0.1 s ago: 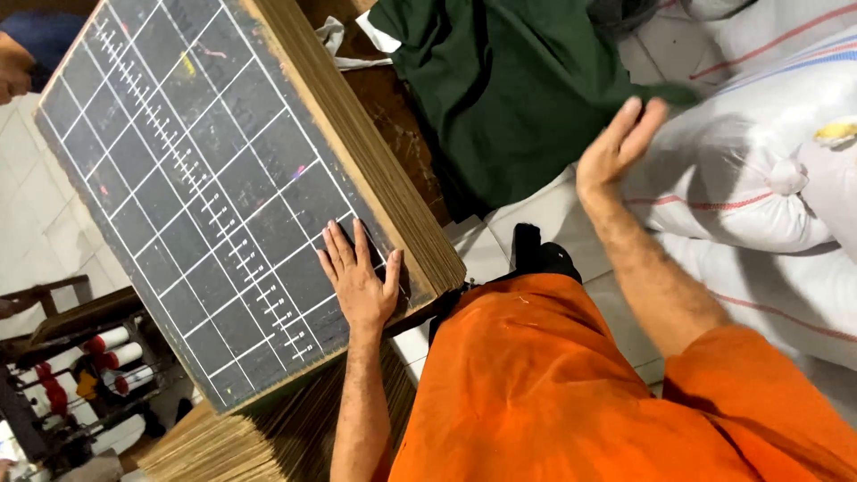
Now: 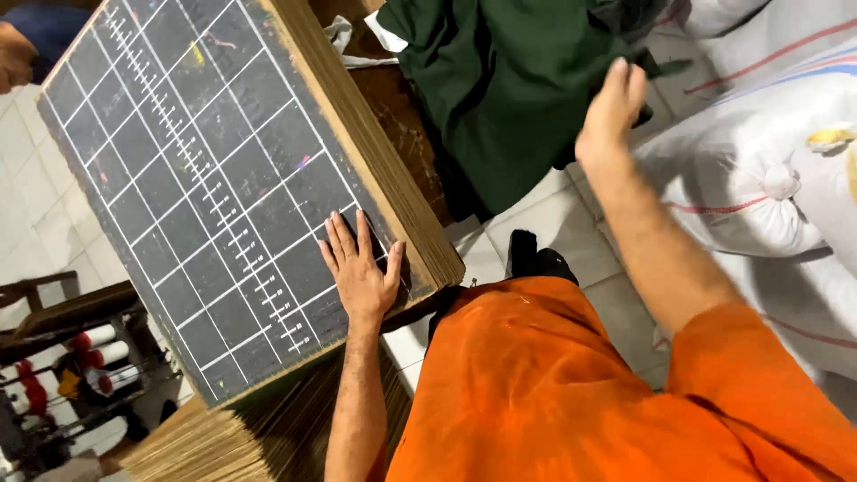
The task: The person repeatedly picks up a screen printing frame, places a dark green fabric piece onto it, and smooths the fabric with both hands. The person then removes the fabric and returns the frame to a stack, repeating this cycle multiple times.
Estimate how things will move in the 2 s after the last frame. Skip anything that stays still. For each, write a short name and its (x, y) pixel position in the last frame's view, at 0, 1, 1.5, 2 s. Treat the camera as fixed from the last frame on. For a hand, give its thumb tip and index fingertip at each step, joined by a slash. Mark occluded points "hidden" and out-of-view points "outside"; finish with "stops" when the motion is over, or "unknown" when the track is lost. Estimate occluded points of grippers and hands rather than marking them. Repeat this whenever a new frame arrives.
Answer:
dark green fabric piece: (509, 100) outside outside outside
left hand: (399, 241)/(358, 210) outside outside outside
right hand: (624, 58)/(615, 56) outside outside outside

